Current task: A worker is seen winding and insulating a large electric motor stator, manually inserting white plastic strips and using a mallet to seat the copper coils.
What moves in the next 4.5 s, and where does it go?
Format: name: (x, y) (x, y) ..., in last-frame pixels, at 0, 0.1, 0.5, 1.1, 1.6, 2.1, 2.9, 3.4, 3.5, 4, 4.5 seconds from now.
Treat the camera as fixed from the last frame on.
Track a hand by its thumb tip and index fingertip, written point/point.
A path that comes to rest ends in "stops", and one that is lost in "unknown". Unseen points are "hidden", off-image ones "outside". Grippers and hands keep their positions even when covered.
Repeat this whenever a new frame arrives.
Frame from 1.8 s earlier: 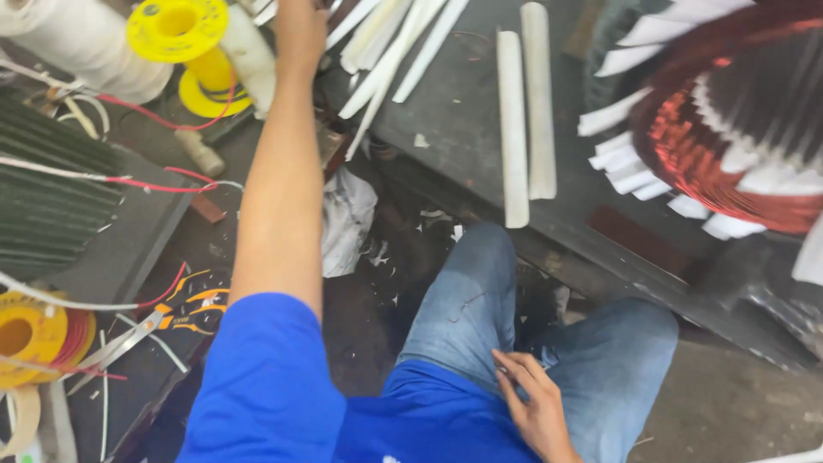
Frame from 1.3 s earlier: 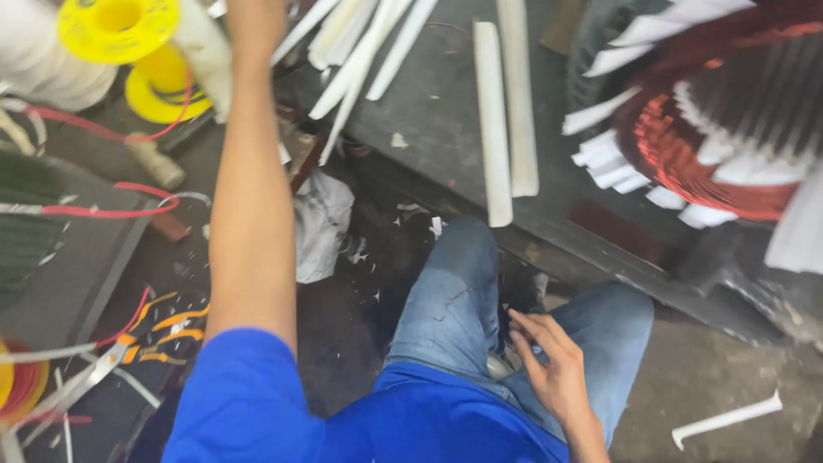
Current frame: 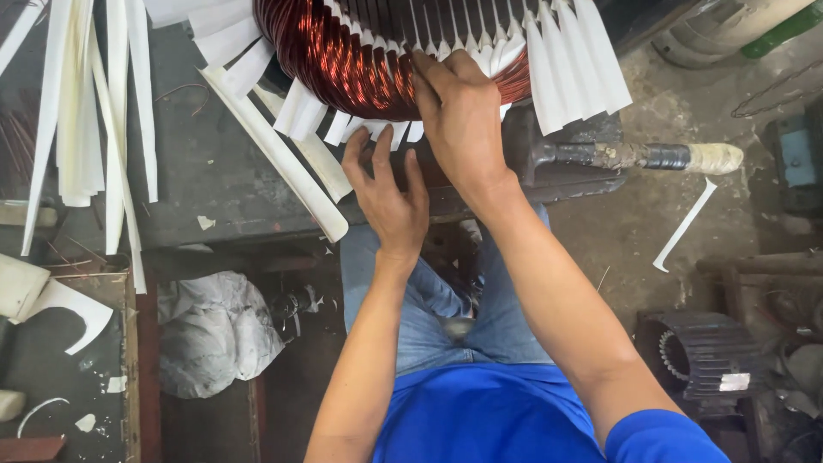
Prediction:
black rubber mallet with taped handle: (592, 154) (592, 154) (592, 154) (592, 154) (592, 154) (592, 154) (592, 154) (565, 168) (564, 171) (595, 226) (516, 256)
flat dark brown tamping bar: (450, 172) (450, 172) (450, 172) (450, 172) (450, 172) (450, 172) (450, 172) (450, 172) (447, 189) (404, 159) (437, 110)
thin dark slot wedge: (411, 32) (411, 36) (408, 42) (409, 58) (407, 64) (413, 61) hidden hidden hidden hidden hidden
left hand: (406, 149)/(390, 128) (405, 152)/(390, 128) (404, 154)/(390, 130) (404, 156)/(388, 131) (407, 156)/(389, 133) (406, 158)/(391, 133) (443, 178)/(436, 158) (452, 215)/(435, 208) (457, 212)/(434, 188) (428, 200)/(430, 190) (425, 106)/(453, 98)
right hand: (417, 76)/(418, 49) (415, 75)/(419, 48) (407, 72)/(412, 55) (407, 69)/(418, 90) (403, 69)/(424, 93) (406, 80)/(422, 85) (452, 92)/(452, 92) (564, 186)/(573, 157) (556, 191)/(565, 161) (584, 270)/(567, 255) (509, 285)/(502, 252)

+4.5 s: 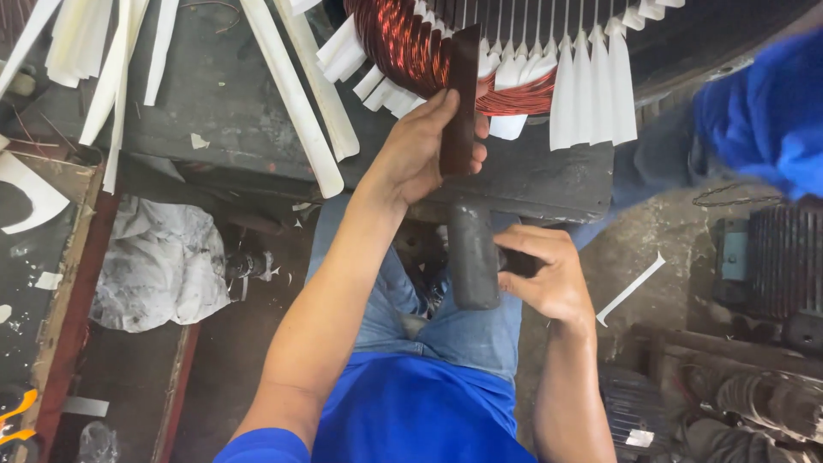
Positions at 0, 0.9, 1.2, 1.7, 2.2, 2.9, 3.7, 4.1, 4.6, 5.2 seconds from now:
black rubber mallet with taped handle: (495, 257) (482, 226) (482, 222) (530, 226) (514, 156) (585, 89) (530, 119) (550, 181) (555, 176) (555, 176)
flat dark brown tamping bar: (459, 103) (459, 98) (459, 92) (451, 147) (465, 189) (466, 63) (455, 145) (459, 153) (448, 167) (448, 167)
left hand: (455, 90)/(482, 91) (455, 88)/(483, 88) (453, 86)/(484, 84) (450, 137)/(462, 160) (476, 232)/(445, 162) (442, 103)/(449, 119) (447, 152)/(429, 172) (423, 141)/(420, 136) (191, 71)/(207, 52) outside
right hand: (487, 276)/(487, 246) (479, 250)/(484, 218) (479, 251)/(486, 216) (512, 250)/(519, 236) (483, 161)/(501, 162) outside (503, 134)/(534, 64) (531, 197)/(520, 158) (537, 192)/(527, 154) (546, 186)/(532, 157)

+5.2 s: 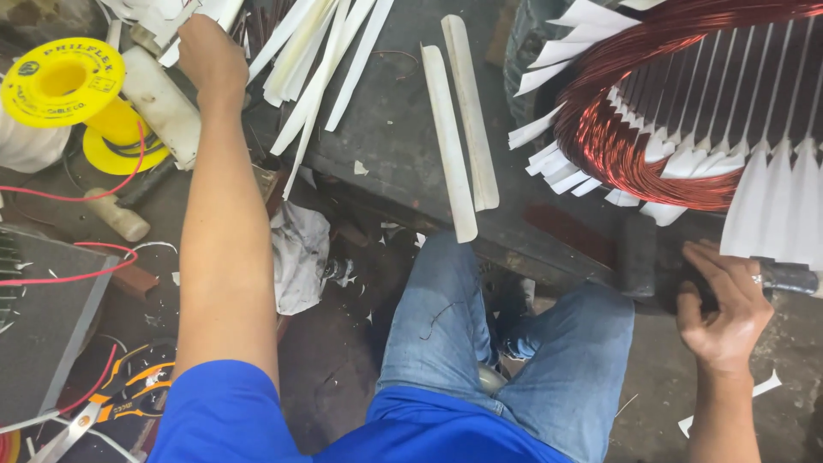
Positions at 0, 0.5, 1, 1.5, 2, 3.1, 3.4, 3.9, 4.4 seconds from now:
thin dark slot wedge: hidden (365, 94) (669, 195) (663, 132) (655, 126) (656, 136) (647, 136) (644, 133) (648, 127)
left hand: (224, 55)/(229, 52) (368, 130)/(369, 125) (637, 237)/(641, 226) (594, 223)/(597, 196) (583, 215)/(591, 194) (581, 215)/(587, 198) (581, 216)/(585, 201) stops
right hand: (694, 285)/(685, 252) (667, 311)/(659, 297) (655, 211)/(666, 197) (672, 149)/(669, 145) (654, 149)/(664, 129) (635, 150)/(665, 137) (631, 157)/(630, 167) (633, 142)/(639, 161) (636, 135)/(652, 140)

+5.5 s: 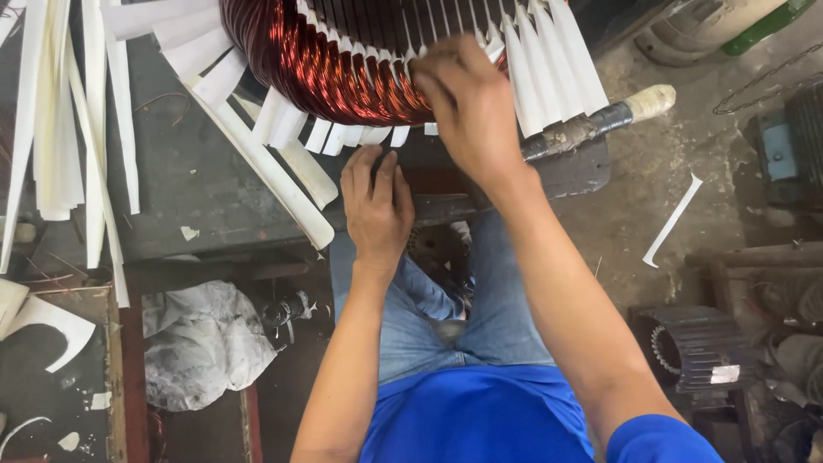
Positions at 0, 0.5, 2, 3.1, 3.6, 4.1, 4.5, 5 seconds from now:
black rubber mallet with taped handle: (550, 143) (541, 168) (524, 269) (489, 232) (524, 269) (562, 220) (561, 268) (553, 289)
flat dark brown tamping bar: (435, 180) (416, 181) (425, 120) (423, 107) (414, 159) (416, 260) (442, 229) (408, 41)
left hand: (394, 168)/(392, 156) (436, 219)/(432, 190) (413, 96)/(439, 97) (410, 85)/(438, 83) (406, 136)/(428, 142) (440, 262)/(439, 248) (427, 278)/(433, 244) (383, 105)/(397, 113)
right hand: (424, 80)/(418, 74) (535, 189)/(533, 153) (526, 294)/(524, 262) (500, 268)/(494, 235) (534, 289)/(521, 259) (554, 219)/(552, 205) (555, 265)/(545, 249) (549, 288)/(542, 267)

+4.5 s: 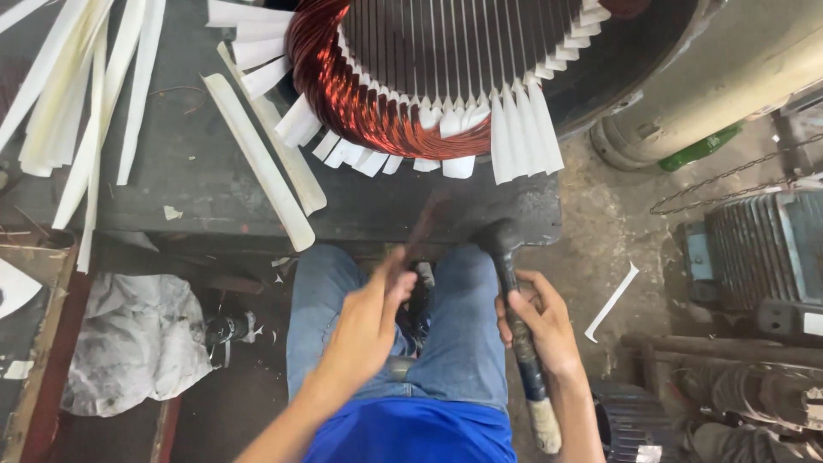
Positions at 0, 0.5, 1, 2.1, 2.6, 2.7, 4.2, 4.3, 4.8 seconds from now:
black rubber mallet with taped handle: (514, 302) (508, 321) (505, 298) (470, 114) (504, 228) (501, 219) hidden hidden (530, 219)
flat dark brown tamping bar: (419, 244) (422, 86) (408, 125) (427, 107) (399, 233) (416, 220) (417, 198) stops
left hand: (400, 283)/(409, 256) (390, 130)/(399, 139) (403, 159)/(397, 150) (427, 130)/(419, 137) (399, 256)/(388, 245) (406, 224)/(394, 211) outside/(7, 133) outside/(7, 133) (119, 215)/(131, 213)
right hand: (511, 292)/(503, 280) (503, 314)/(499, 297) (503, 309)/(506, 263) (459, 124)/(461, 73) (506, 249)/(491, 212) (511, 242)/(498, 203) (125, 179)/(115, 176) (126, 179)/(118, 177) (144, 184)/(145, 183)

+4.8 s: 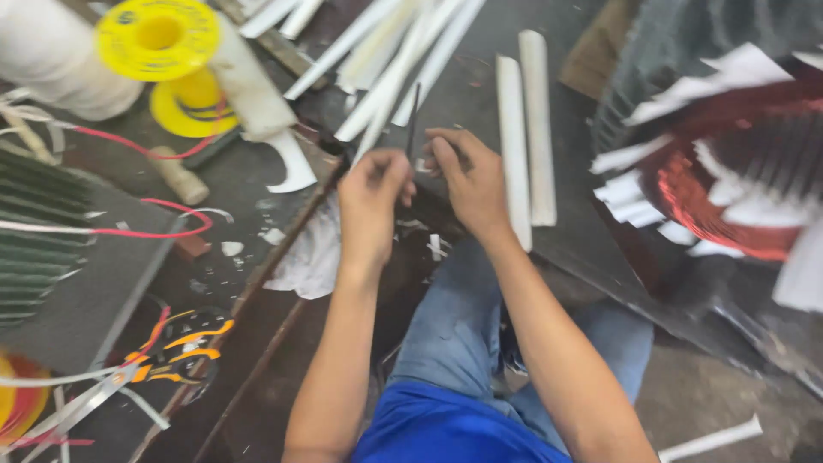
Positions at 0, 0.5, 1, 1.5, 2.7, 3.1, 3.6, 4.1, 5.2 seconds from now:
black rubber mallet with taped handle: (759, 354) (759, 354) (759, 354) (759, 354) (759, 354) (746, 332) (694, 391) (662, 387) (678, 402)
flat dark brown tamping bar: (637, 257) (637, 257) (637, 257) (637, 257) (637, 257) (637, 257) (604, 283) (589, 299) (664, 250)
thin dark slot wedge: (413, 125) (675, 254) (731, 188) (726, 176) (726, 165) hidden hidden hidden hidden
left hand: (404, 156)/(407, 157) (643, 287)/(642, 287) (680, 221)/(710, 196) (674, 220)/(700, 195) (671, 221)/(687, 211) (609, 318)/(636, 273) (626, 347)/(627, 301) (602, 310)/(611, 304) (671, 251)/(688, 240)
right hand: (439, 140)/(430, 136) (662, 266)/(680, 250) (728, 201)/(730, 186) (718, 202)/(727, 183) (712, 175)/(709, 186) (710, 328)/(747, 299) (698, 405)/(702, 388) (674, 367)/(665, 359) (681, 428)/(682, 386)

